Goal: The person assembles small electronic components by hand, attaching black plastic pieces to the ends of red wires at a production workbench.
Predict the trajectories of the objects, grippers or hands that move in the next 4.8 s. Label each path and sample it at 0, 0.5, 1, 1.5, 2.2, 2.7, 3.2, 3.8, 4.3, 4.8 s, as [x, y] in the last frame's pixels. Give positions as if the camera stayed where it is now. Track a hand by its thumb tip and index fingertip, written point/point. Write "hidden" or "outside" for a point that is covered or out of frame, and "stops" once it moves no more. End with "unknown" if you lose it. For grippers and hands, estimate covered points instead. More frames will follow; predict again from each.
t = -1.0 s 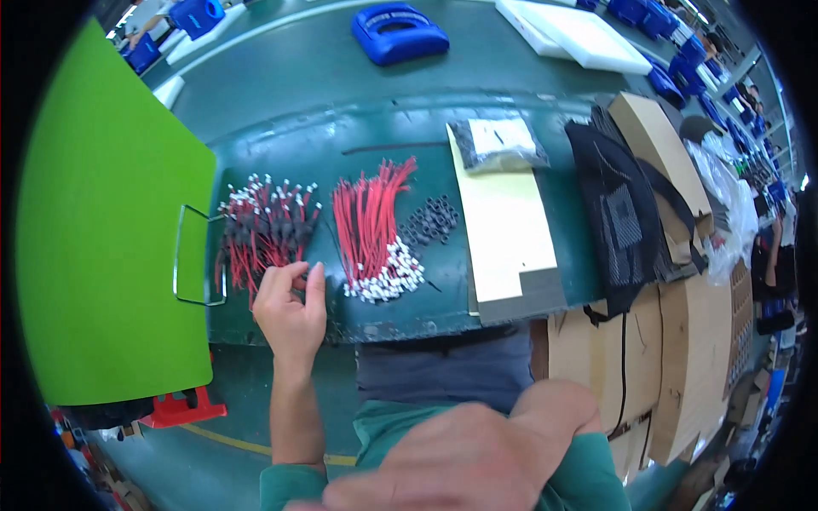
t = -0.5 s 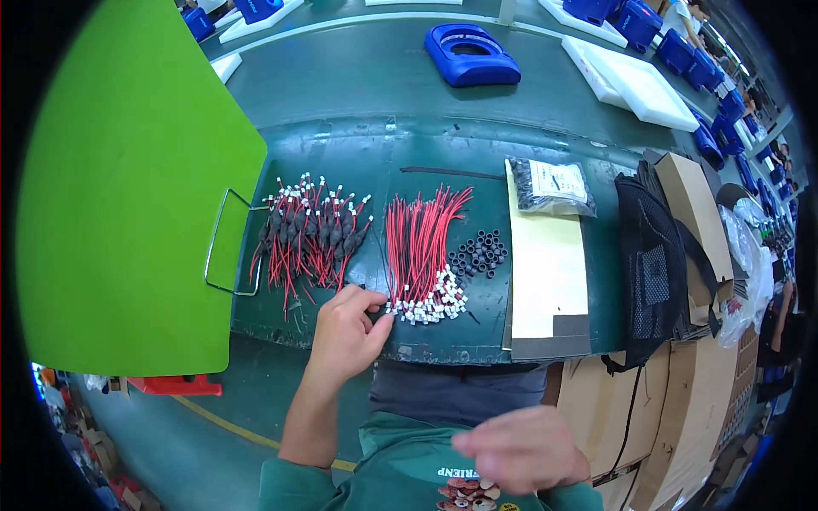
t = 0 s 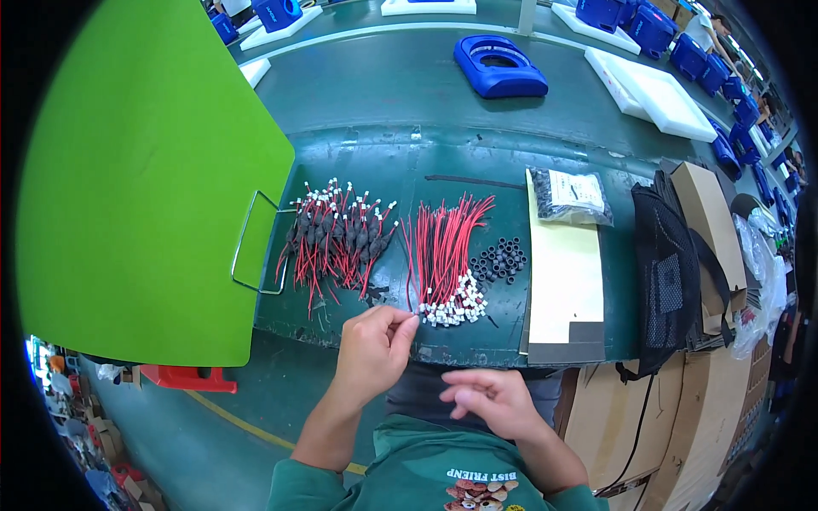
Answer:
red and black wire with white connector: [409, 275] [515, 332] [601, 372] [590, 366] [544, 371] [534, 368] [522, 367] [534, 362] [526, 364] [519, 363]
small black ring: hidden hidden hidden hidden [530, 339] [526, 341] [518, 343] [506, 329] stops
left hand: [408, 319]/[407, 320] [477, 392]/[475, 384] [497, 285]/[504, 274] [500, 288]/[501, 284] [524, 336]/[533, 329] [517, 342]/[521, 332] [511, 340]/[520, 335] [493, 323]/[508, 313] [500, 334]/[514, 317] [493, 327]/[506, 321]
right hand: [463, 387]/[450, 371] [522, 326]/[509, 312] [604, 370]/[599, 363] [595, 364]/[589, 359] [544, 376]/[541, 377] [534, 371]/[530, 378] [529, 372]/[520, 368] [539, 368]/[533, 370] [530, 365]/[522, 370] [543, 374]/[509, 376]

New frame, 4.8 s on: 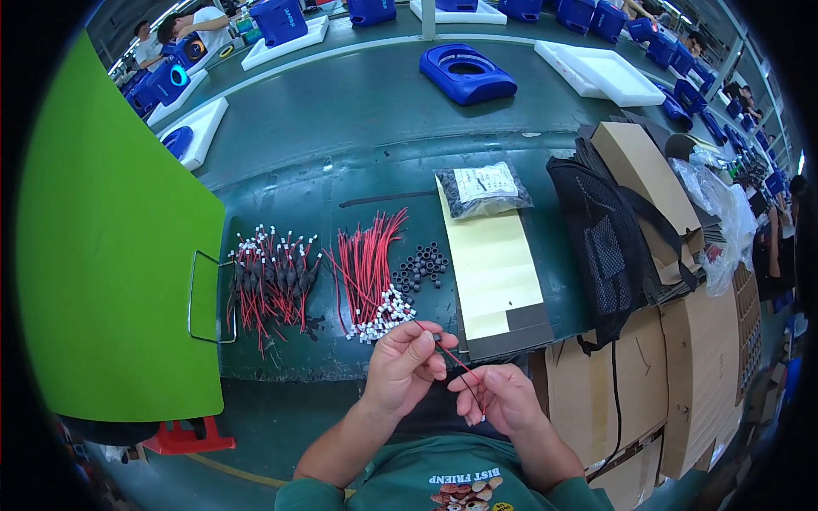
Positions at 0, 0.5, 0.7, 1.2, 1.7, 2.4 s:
small black ring: [437, 337] [440, 345] [445, 351] [447, 358] [452, 365] [452, 366]
left hand: [422, 334]/[434, 325] [426, 341]/[442, 331] [429, 345]/[444, 338] [440, 363]/[445, 347] [445, 370]/[448, 355] [447, 370]/[449, 356]
right hand: [488, 368]/[455, 377] [475, 376]/[455, 383] [470, 378]/[460, 376] [454, 380]/[465, 361] [458, 390]/[470, 381] [456, 384]/[470, 378]

